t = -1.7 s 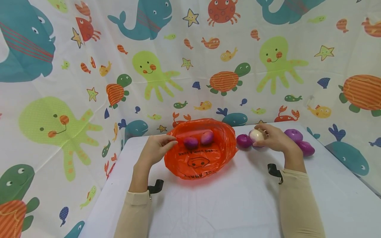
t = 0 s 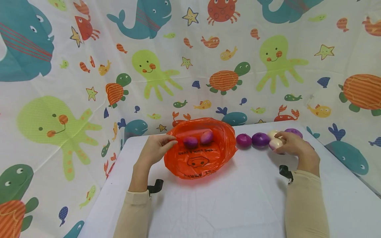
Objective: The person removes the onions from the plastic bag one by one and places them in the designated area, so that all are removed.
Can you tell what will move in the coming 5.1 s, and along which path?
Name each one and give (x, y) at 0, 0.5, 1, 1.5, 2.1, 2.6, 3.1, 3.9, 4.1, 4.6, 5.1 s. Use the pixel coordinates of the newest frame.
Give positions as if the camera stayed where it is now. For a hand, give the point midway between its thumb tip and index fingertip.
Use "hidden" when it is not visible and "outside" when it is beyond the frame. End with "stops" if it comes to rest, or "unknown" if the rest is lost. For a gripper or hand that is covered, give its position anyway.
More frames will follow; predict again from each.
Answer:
cream-white onion with purple base: (277, 145) (279, 147) (280, 149) (281, 150) stops
right hand: (273, 144) (274, 147) (275, 148) (276, 150) (278, 149) (278, 149) (278, 148) (268, 134) (259, 129) (244, 124) (230, 126)

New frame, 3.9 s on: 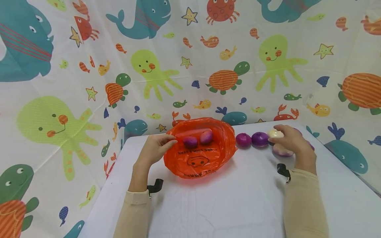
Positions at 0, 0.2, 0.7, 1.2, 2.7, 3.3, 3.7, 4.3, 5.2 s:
right hand: (268, 134) (258, 128) (244, 123) (230, 125) (202, 133) (191, 132) (191, 131) (195, 134) (198, 136)

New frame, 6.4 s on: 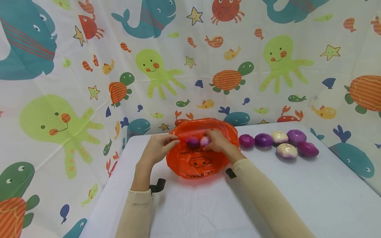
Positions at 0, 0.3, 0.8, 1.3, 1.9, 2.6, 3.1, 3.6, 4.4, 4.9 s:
pale lilac onion: (205, 141) (205, 140) (207, 138) (211, 138) (217, 136) (225, 133) (232, 130) (243, 127) (256, 134) (258, 138)
right hand: (199, 142) (199, 140) (200, 139) (203, 140) (212, 138) (220, 135) (227, 131) (238, 126) (251, 135) (253, 139)

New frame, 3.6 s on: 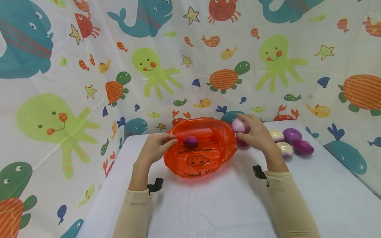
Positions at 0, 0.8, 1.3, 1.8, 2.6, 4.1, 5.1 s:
pale lilac onion: (240, 126) (252, 132) (255, 137) (259, 141) (261, 147) (262, 151) (270, 158)
right hand: (235, 124) (247, 133) (250, 137) (252, 142) (255, 148) (258, 150) (240, 129)

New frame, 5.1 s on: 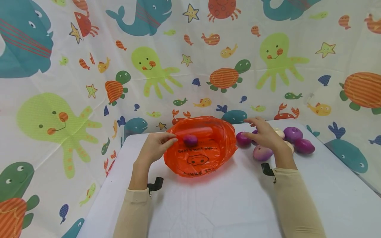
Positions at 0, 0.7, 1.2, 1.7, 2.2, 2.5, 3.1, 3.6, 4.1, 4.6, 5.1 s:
purple onion with white streaks: (190, 141) (190, 141) (190, 141) (190, 141) (190, 141) (189, 140) (189, 143) (188, 144) (189, 146) (191, 141) (201, 137)
right hand: (240, 128) (198, 137) (189, 134) (186, 134) (185, 137) (183, 140) (183, 144) (183, 146) (183, 147) (184, 142) (192, 138)

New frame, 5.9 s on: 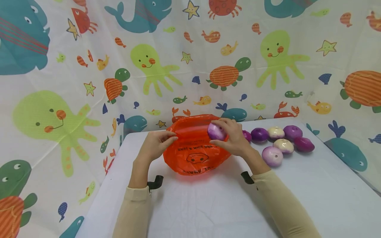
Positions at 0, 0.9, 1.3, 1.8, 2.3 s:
purple onion with white streaks: (217, 132) (245, 120) (249, 125) (250, 136) hidden
right hand: (208, 132) (236, 119) (241, 125) (243, 136) unknown

